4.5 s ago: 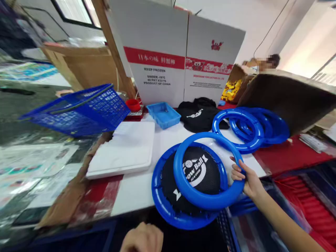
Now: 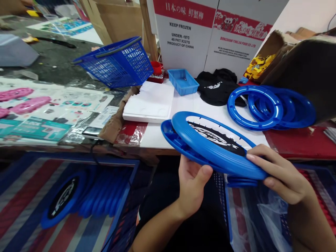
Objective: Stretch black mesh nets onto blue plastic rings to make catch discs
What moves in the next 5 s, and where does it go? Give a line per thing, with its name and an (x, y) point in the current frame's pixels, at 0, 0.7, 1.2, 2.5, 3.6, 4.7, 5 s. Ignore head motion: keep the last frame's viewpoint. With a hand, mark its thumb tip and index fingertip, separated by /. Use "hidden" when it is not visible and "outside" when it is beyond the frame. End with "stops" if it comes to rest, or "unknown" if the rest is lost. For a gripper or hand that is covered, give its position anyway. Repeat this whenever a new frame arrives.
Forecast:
blue ring fitted with black mesh: (211, 146) (211, 149) (215, 149) (223, 122) (211, 129) (217, 127) (215, 127)
smooth blue plastic ring: (218, 141) (216, 145) (216, 147) (223, 119) (212, 126) (217, 124) (215, 124)
left hand: (208, 165)/(201, 147) (211, 169)/(206, 158) (208, 165)/(205, 148) (214, 144)/(225, 124) (211, 140)/(226, 125) (201, 134)/(217, 118) (211, 139)/(227, 126)
right hand: (267, 183)/(249, 157) (266, 181)/(248, 157) (263, 180)/(245, 158) (237, 136)/(233, 120) (226, 142)/(225, 128) (233, 138)/(231, 118) (222, 140)/(219, 126)

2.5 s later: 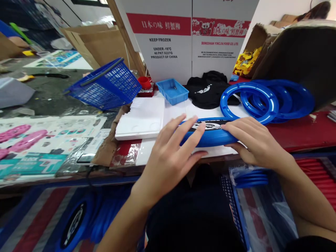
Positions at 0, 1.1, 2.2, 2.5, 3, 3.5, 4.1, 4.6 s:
blue ring fitted with black mesh: (209, 134) (196, 145) (200, 143) (199, 142) (202, 141) (200, 143) (207, 151) (207, 146)
smooth blue plastic ring: (209, 130) (196, 141) (200, 140) (199, 139) (202, 139) (200, 139) (207, 146) (207, 143)
left hand: (203, 158)/(209, 137) (195, 158)/(208, 140) (185, 153)/(197, 135) (197, 155)/(210, 140) (162, 145)/(166, 127) (193, 156)/(200, 136) (188, 166)/(198, 141) (191, 161)/(199, 140)
right hand: (228, 144)/(219, 130) (214, 155)/(212, 139) (220, 150)/(213, 131) (210, 154)/(204, 140) (229, 150)/(232, 122) (221, 151)/(221, 126) (231, 161)/(230, 136) (232, 154)/(231, 135)

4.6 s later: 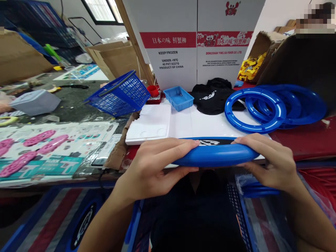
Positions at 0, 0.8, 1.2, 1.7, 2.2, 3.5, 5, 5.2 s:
blue ring fitted with black mesh: (210, 153) (205, 153) (205, 151) (210, 151) (207, 147) (196, 147) (207, 161) (213, 159)
smooth blue plastic ring: (210, 150) (206, 150) (205, 149) (210, 148) (207, 144) (196, 144) (207, 158) (213, 156)
left hand: (195, 166)/(202, 147) (186, 165)/(192, 146) (187, 172)/(193, 141) (193, 164)/(204, 144) (191, 155)/(201, 140) (176, 165)/(179, 146) (161, 167)/(165, 146) (184, 173)/(187, 146)
right hand: (236, 161)/(234, 142) (222, 168)/(224, 146) (230, 160)/(232, 141) (231, 163)/(230, 140) (225, 153)/(223, 139) (221, 164)/(217, 145) (237, 174)/(240, 152) (231, 174)/(233, 159)

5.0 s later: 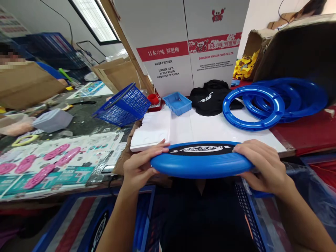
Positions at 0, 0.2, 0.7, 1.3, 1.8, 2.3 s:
blue ring fitted with black mesh: (202, 159) (206, 157) (208, 153) (193, 152) (173, 147) (151, 187)
smooth blue plastic ring: (202, 156) (206, 154) (208, 151) (193, 149) (173, 144) (150, 185)
left hand: (161, 168)/(163, 148) (182, 172)/(180, 146) (197, 165)/(204, 151) (175, 168)/(172, 146) unknown
right hand: (232, 169)/(231, 147) (226, 170)/(224, 155) (218, 167)/(217, 150) (224, 159)/(217, 143) (215, 153)/(222, 120) (174, 175)/(169, 161)

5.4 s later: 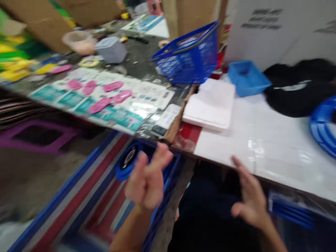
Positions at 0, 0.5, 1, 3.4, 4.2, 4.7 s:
blue plastic ring with pegs: (330, 127) (330, 127) (330, 127) (295, 174) (248, 153) (247, 147)

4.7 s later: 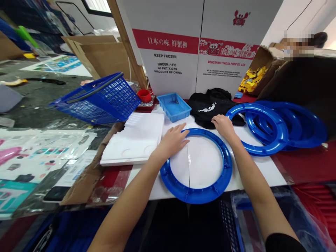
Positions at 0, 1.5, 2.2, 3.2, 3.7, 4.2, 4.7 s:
blue plastic ring with pegs: (196, 165) (203, 171) (203, 169) (203, 169) (203, 169) (204, 171) (203, 176)
black Throw Ball mesh net: (208, 112) (239, 153) (220, 159) (213, 166) (202, 157) (206, 163) (205, 164)
left hand: (188, 140)/(189, 133) (186, 138)/(179, 137) (217, 156)/(218, 149) (200, 160)/(195, 164) (199, 160)/(197, 158) (211, 177)/(210, 171) (204, 174)/(207, 158)
right hand: (213, 121)/(212, 122) (227, 117)/(224, 114) (221, 127)/(215, 129) (210, 150)/(206, 145) (210, 134)/(206, 132) (208, 137)/(207, 137) (210, 145)/(208, 143)

